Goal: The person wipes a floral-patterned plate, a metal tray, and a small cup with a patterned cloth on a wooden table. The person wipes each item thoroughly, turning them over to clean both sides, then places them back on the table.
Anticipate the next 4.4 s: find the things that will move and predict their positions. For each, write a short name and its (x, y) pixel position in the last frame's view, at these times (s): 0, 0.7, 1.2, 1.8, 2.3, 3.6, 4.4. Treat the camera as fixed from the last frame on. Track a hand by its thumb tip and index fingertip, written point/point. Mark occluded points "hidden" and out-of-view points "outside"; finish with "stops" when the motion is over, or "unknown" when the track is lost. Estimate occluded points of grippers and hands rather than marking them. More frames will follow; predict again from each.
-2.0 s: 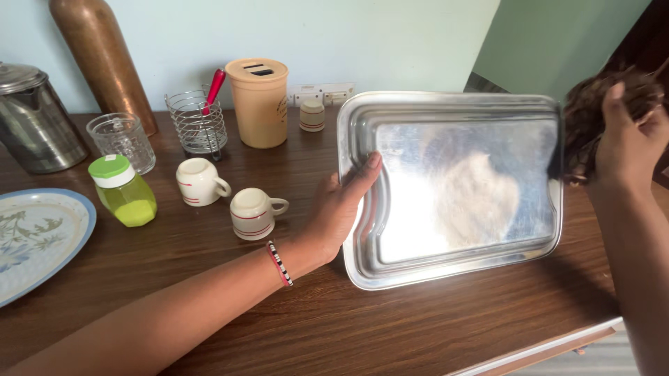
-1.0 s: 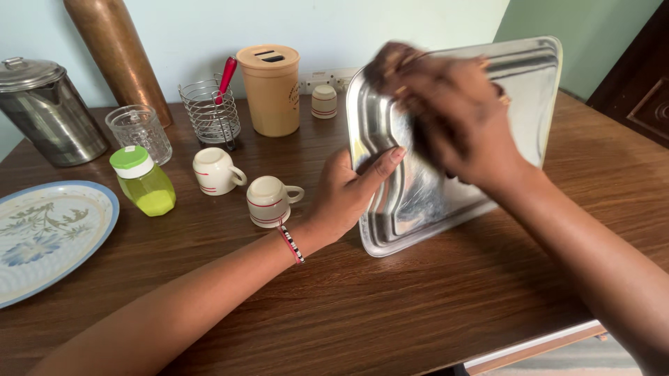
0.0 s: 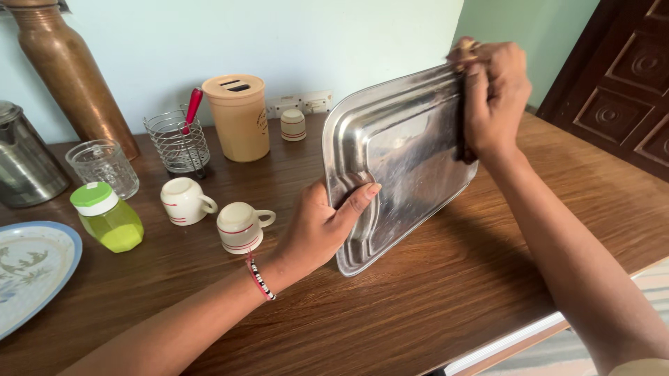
rectangular steel tray: (408, 167) (415, 168) (414, 165) (421, 165) (421, 154) (391, 155) (393, 182)
brown patterned cloth: (468, 84) (419, 106) (482, 89) (390, 139) (399, 208) (403, 232) (409, 190)
left hand: (375, 192)/(369, 205) (381, 199)/(376, 201) (380, 195)/(375, 198) (371, 220)/(367, 214) (351, 188)/(359, 196) (343, 160)/(346, 172) (350, 185)/(346, 190)
right hand: (477, 57)/(467, 66) (428, 105)/(423, 107) (497, 68)/(490, 75) (382, 193)/(383, 166) (360, 276)/(360, 257) (402, 263)/(370, 256) (376, 210)/(374, 202)

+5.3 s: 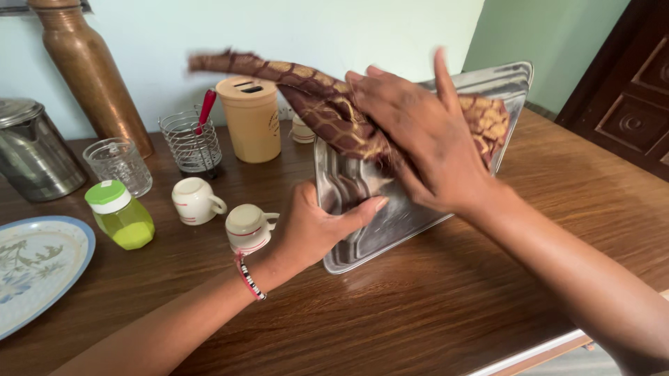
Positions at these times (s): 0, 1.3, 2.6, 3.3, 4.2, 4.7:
rectangular steel tray: (418, 170) (379, 171) (398, 175) (412, 172) (424, 159) (429, 155)
brown patterned cloth: (376, 120) (467, 139) (375, 162) (408, 249) (399, 288) (396, 293)
left hand: (379, 207)/(361, 217) (355, 191)/(349, 205) (370, 201)/(360, 227) (384, 219)/(376, 230) (388, 226)/(371, 182) (382, 230)/(365, 198)
right hand: (388, 136)/(366, 89) (474, 169)/(461, 124) (386, 143)/(348, 112) (379, 149)/(366, 124) (358, 203)/(345, 176) (367, 180)/(353, 157)

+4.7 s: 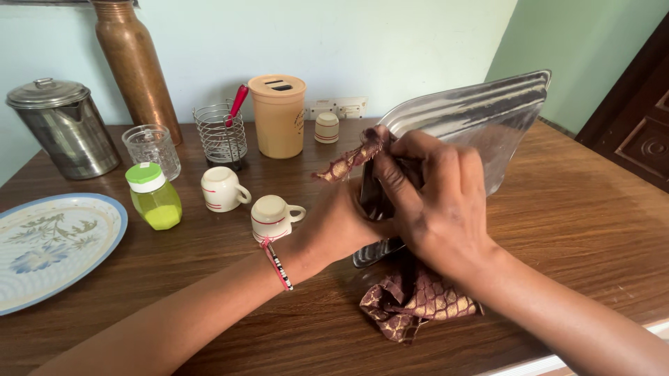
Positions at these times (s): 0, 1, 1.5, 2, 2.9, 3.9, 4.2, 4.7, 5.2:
rectangular steel tray: (455, 157) (434, 160) (398, 163) (406, 163) (422, 159) (430, 162) (429, 166) (421, 168) (424, 170)
brown patterned cloth: (416, 284) (431, 273) (411, 295) (433, 295) (416, 281) (415, 193) (433, 151) (425, 166) (452, 157)
left hand: (404, 225)/(389, 194) (407, 218)/(372, 224) (366, 150)/(358, 185) (341, 118)/(324, 157) (352, 115)/(339, 159) (389, 155)/(373, 99) (397, 154)/(378, 104) (401, 155)/(381, 107) (406, 159)/(384, 108)
right hand: (394, 176)/(384, 153) (494, 128)/(482, 87) (385, 231)/(379, 215) (405, 298)/(377, 278) (383, 278)/(352, 252) (416, 170)/(393, 158) (410, 125)/(416, 110) (438, 141)/(430, 118) (475, 128)/(468, 105)

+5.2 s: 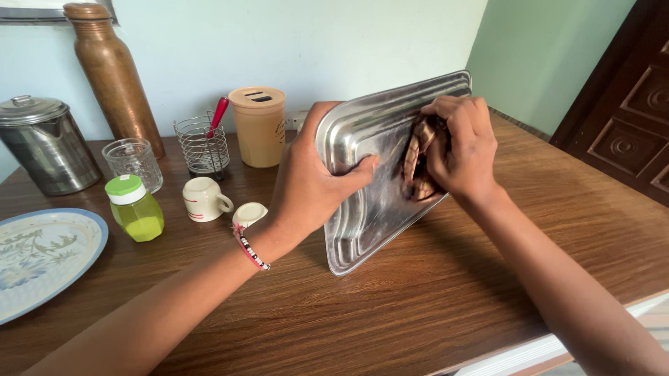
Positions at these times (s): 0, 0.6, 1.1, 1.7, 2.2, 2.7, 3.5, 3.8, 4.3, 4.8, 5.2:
rectangular steel tray: (392, 169) (391, 166) (405, 172) (377, 166) (440, 135) (475, 146) (386, 198) (403, 195) (419, 192) (415, 191) (428, 196)
brown patterned cloth: (421, 157) (437, 149) (481, 107) (449, 177) (494, 165) (544, 122) (426, 190) (408, 176) (411, 176) (413, 187) (408, 216)
left hand: (374, 160)/(351, 112) (381, 160)/(357, 111) (398, 176)/(381, 120) (359, 154)/(350, 141) (358, 163)/(348, 147) (301, 147)/(371, 168) (339, 211)/(338, 199) (345, 215)/(340, 202) (356, 223)/(345, 212) (349, 221)/(350, 205) (348, 207)/(350, 209)
right hand: (441, 129)/(432, 107) (466, 116)/(452, 104) (434, 109)/(421, 83) (457, 122)/(435, 134) (563, 86)/(518, 97) (585, 121)/(554, 121) (406, 169)/(406, 168) (354, 182)/(345, 172) (357, 185)/(333, 156) (366, 203)/(358, 204) (380, 259)/(366, 268)

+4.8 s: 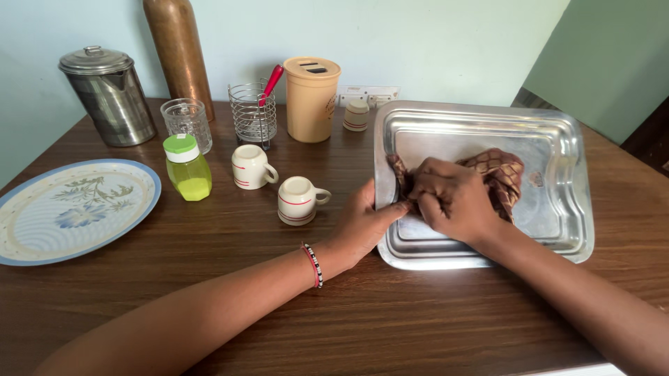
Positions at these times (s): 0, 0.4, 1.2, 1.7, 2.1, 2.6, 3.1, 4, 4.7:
rectangular steel tray: (484, 185) (500, 192) (474, 207) (470, 203) (470, 198) (463, 208) (460, 209) (478, 215) (476, 218)
brown patterned cloth: (483, 180) (472, 210) (488, 230) (516, 156) (402, 156) (510, 152) (458, 192) (416, 227) (564, 223)
left hand: (405, 206)/(406, 190) (406, 192)/(406, 194) (403, 205)/(391, 191) (409, 209)/(382, 207) (409, 213)/(380, 202) (398, 207)/(382, 217) (394, 199)/(374, 209) (401, 201)/(377, 204) (403, 207)/(390, 222)
right hand: (426, 190)/(416, 190) (432, 251)/(417, 258) (459, 274)/(436, 227) (507, 164)/(494, 145) (401, 177)/(382, 155) (511, 160)/(505, 148) (449, 203)/(455, 195) (423, 259)/(411, 246) (571, 240)/(567, 230)

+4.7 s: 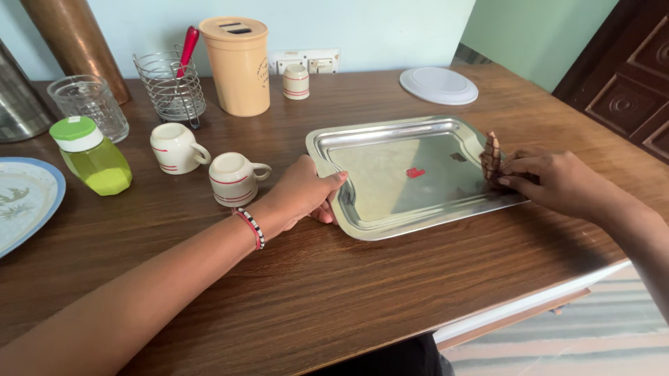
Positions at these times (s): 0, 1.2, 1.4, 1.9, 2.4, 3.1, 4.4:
rectangular steel tray: (418, 173) (409, 134) (409, 125) (406, 152) (423, 109) stops
brown patterned cloth: (497, 167) (361, 179) (371, 175) (395, 138) (370, 164) (219, 139) (303, 159)
small white cup with red stripes: (233, 180) (233, 180) (233, 180) (233, 180) (233, 180) (230, 182) (240, 158)
left hand: (346, 173)/(336, 190) (344, 189)/(329, 143) (346, 187)/(331, 139) (393, 238)/(403, 203) (357, 245)/(360, 238) (229, 191)/(221, 150) (259, 174)/(243, 140)
right hand: (503, 181)/(499, 174) (360, 193)/(351, 188) (368, 189)/(360, 186) (408, 150)/(392, 139) (381, 171)/(374, 170) (233, 178)/(219, 155) (317, 177)/(304, 139)

